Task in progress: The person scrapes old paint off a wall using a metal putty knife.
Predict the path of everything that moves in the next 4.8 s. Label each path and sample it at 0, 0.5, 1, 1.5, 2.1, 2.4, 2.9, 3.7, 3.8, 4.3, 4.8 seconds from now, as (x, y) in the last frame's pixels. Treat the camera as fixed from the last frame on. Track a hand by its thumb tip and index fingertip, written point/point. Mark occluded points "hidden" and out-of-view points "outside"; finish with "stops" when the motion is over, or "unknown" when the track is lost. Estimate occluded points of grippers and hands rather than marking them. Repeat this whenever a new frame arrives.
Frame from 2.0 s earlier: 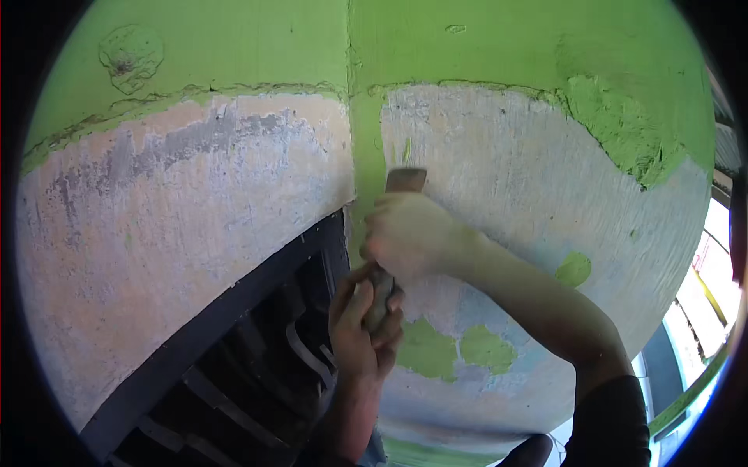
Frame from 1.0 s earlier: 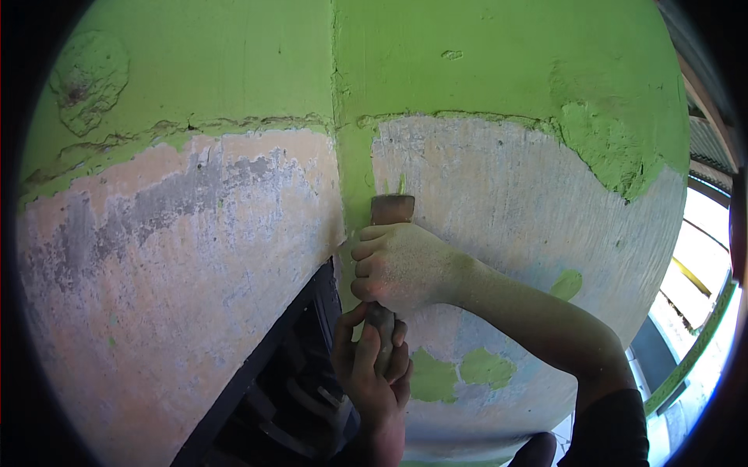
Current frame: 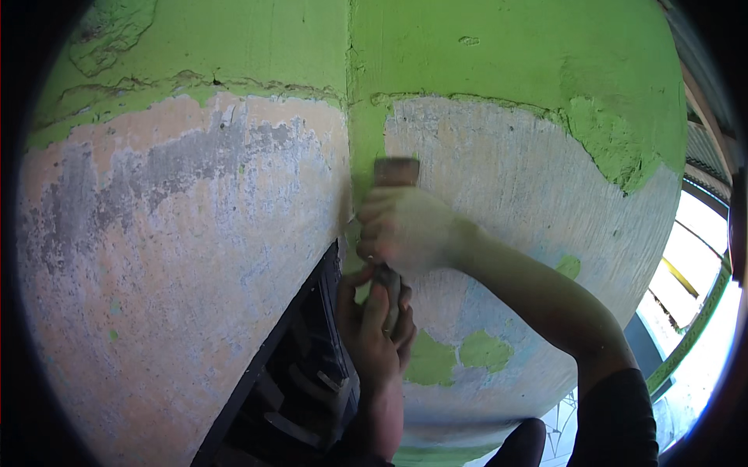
metal putty knife: (390, 239) (386, 277) (438, 307) (440, 339) (410, 296) (401, 302) (402, 284) (394, 277) (409, 300) (395, 291) (391, 278)
left hand: (376, 294)/(376, 275) (374, 320)/(375, 299) (410, 353)/(414, 332) (446, 340)/(450, 331) (400, 245)/(412, 258) (399, 258)/(405, 273) (395, 230)/(403, 253) (380, 221)/(390, 241) (399, 254)/(406, 274) (383, 248)/(395, 262) (374, 231)/(385, 239)
right hand: (386, 272)/(387, 262) (380, 298)/(380, 284) (447, 322)/(435, 315) (450, 375)/(460, 345) (406, 339)/(405, 324) (397, 349)/(402, 332) (392, 330)/(400, 317) (393, 324)/(404, 312) (402, 343)/(412, 328) (399, 342)/(407, 327) (391, 323)/(402, 310)

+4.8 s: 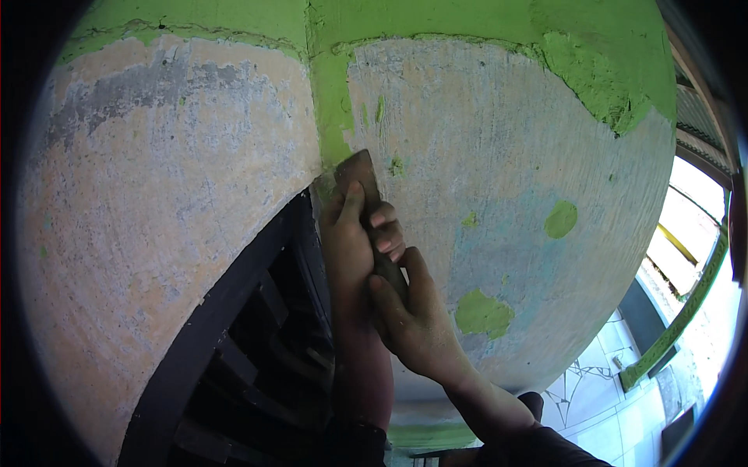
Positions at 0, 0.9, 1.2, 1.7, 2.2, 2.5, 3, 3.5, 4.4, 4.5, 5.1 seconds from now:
metal putty knife: (375, 233) (385, 257) (389, 262) (383, 261) (371, 245) (363, 237) (422, 320) (443, 340) (416, 293) (408, 280) (384, 268)
left hand: (355, 185)/(367, 194) (363, 211)/(378, 223) (359, 203)/(370, 212) (360, 224)/(378, 238) (346, 202)/(364, 215) (347, 201)/(365, 213) (396, 288)/(404, 300) (415, 314)/(447, 324) (385, 254)/(418, 270) (384, 247)/(418, 263) (363, 237)/(395, 251)
right hand: (378, 282)/(390, 268) (389, 309)/(401, 295) (387, 309)/(399, 295) (396, 311)/(402, 298) (389, 297)/(396, 285) (378, 296)/(390, 280) (432, 356)/(428, 341) (460, 376)/(450, 344) (418, 330)/(415, 315) (422, 327)/(420, 312) (403, 315)/(404, 306)

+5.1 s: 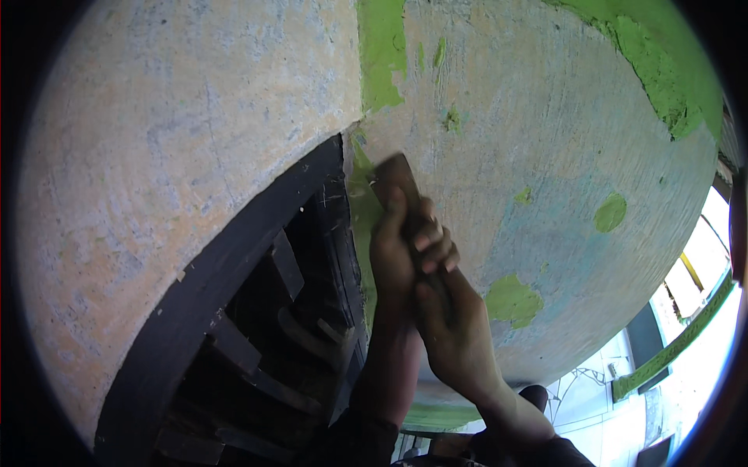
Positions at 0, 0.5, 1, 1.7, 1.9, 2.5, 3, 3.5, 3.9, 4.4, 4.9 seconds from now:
metal putty knife: (416, 236) (414, 228) (446, 266) (437, 269) (397, 231) (421, 231) (440, 289) (437, 281) (406, 253) (395, 242) (474, 395)
left hand: (395, 198)/(433, 217) (386, 177)/(423, 197) (417, 214)/(454, 238) (391, 205)/(426, 229) (378, 196)/(412, 220) (395, 197)/(432, 220) (413, 248)/(445, 275) (392, 229)/(427, 253) (377, 208)/(410, 227) (369, 193)/(403, 215) (424, 400)/(423, 408)
right hand: (433, 291)/(433, 281) (425, 277)/(423, 257) (453, 306)/(451, 290) (433, 310)/(431, 288) (416, 293)/(415, 270) (431, 294)/(428, 278) (442, 337)/(445, 313) (431, 319)/(431, 299) (420, 314)/(418, 292) (409, 287)/(407, 270) (482, 416)/(474, 395)

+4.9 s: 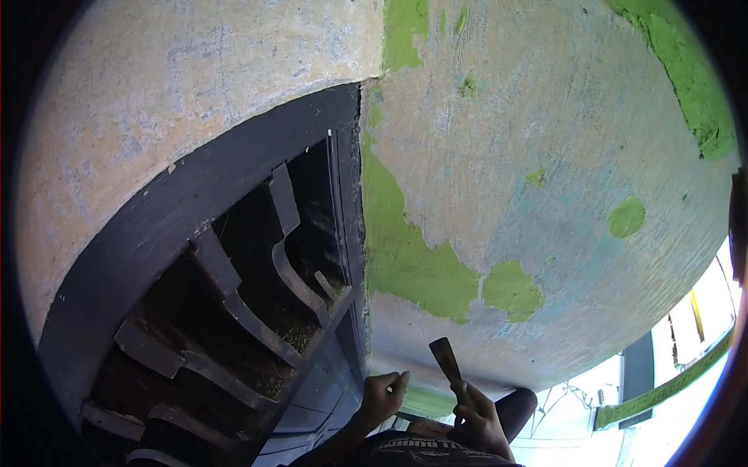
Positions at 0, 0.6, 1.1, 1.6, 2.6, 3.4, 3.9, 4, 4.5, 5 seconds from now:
metal putty knife: (457, 383) (461, 290) (441, 256) (443, 261) (430, 242) (437, 238) (425, 224) (454, 276) (443, 265) (427, 248)
left hand: (407, 377)/(404, 384) (485, 279)/(471, 286) (465, 246)/(446, 251) (460, 249)/(438, 252) (453, 235)/(429, 238) (454, 215)/(430, 221) (453, 225)/(430, 229) (478, 255)/(457, 262) (464, 254)/(442, 261) (456, 252)/(435, 256)
right hand: (459, 406)/(457, 382) (477, 323)/(461, 310) (450, 290)/(446, 280) (444, 295)/(446, 284) (433, 283)/(436, 272) (438, 271)/(440, 257) (442, 280)/(444, 266) (458, 304)/(462, 292) (446, 308)/(453, 293) (439, 297)/(442, 284)

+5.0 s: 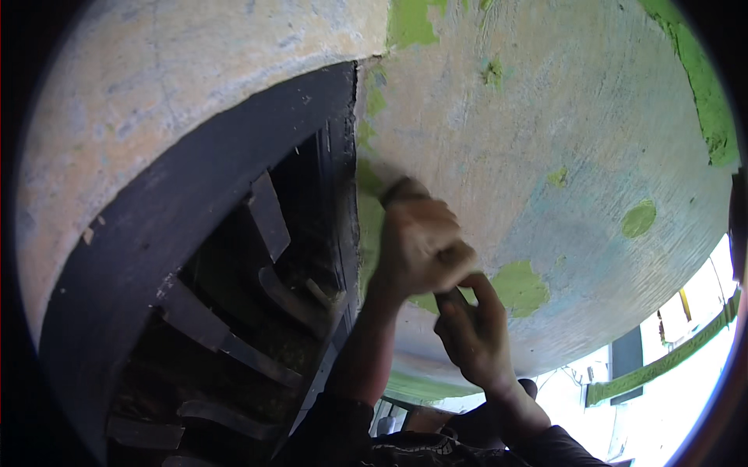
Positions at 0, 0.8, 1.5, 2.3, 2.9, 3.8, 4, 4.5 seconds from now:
metal putty knife: (436, 257) (444, 255) (442, 219) (420, 168) (488, 320) (447, 350) (469, 307) (476, 303)
left hand: (469, 261)/(447, 267) (462, 234)/(436, 239) (478, 218)/(448, 219) (477, 162)/(438, 173) (511, 317)/(490, 318) (468, 344)/(456, 347) (491, 307)/(477, 310) (505, 297)/(482, 299)
right hand: (450, 310)/(451, 293) (447, 296)/(450, 283) (453, 277)/(455, 266) (436, 248)/(437, 231) (486, 352)/(490, 337) (453, 379)/(460, 364) (478, 346)/(485, 318) (483, 330)/(490, 328)

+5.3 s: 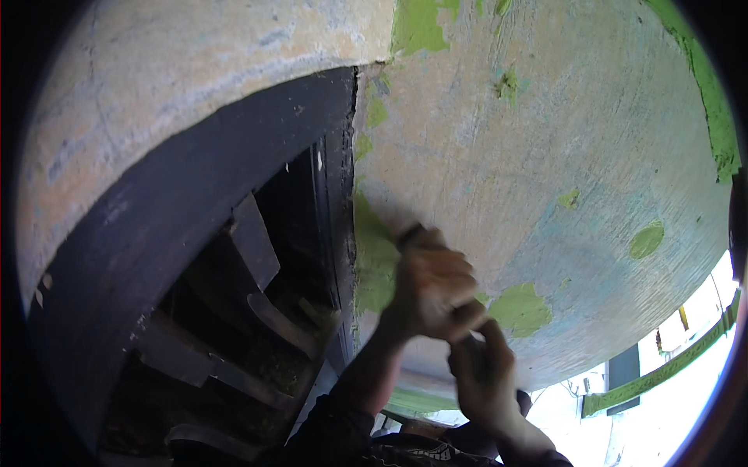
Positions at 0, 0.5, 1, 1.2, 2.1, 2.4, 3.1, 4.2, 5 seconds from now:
metal putty knife: (446, 301) (430, 297) (413, 285) (416, 293) (447, 335) (444, 319) (424, 173) (412, 154) (394, 202)
left hand: (473, 300)/(445, 304) (454, 300)/(429, 301) (444, 283)/(416, 286) (437, 287)/(410, 288) (429, 375)/(423, 357) (429, 362)/(437, 346) (374, 255)/(406, 249) (350, 240)/(388, 245) (335, 261)/(378, 255)
right hand: (455, 347)/(458, 333) (439, 346)/(445, 325) (422, 332)/(428, 315) (422, 338)/(430, 318) (449, 373)/(456, 340) (443, 376)/(466, 321) (382, 210)/(405, 191) (372, 197)/(410, 180) (353, 204)/(393, 182)

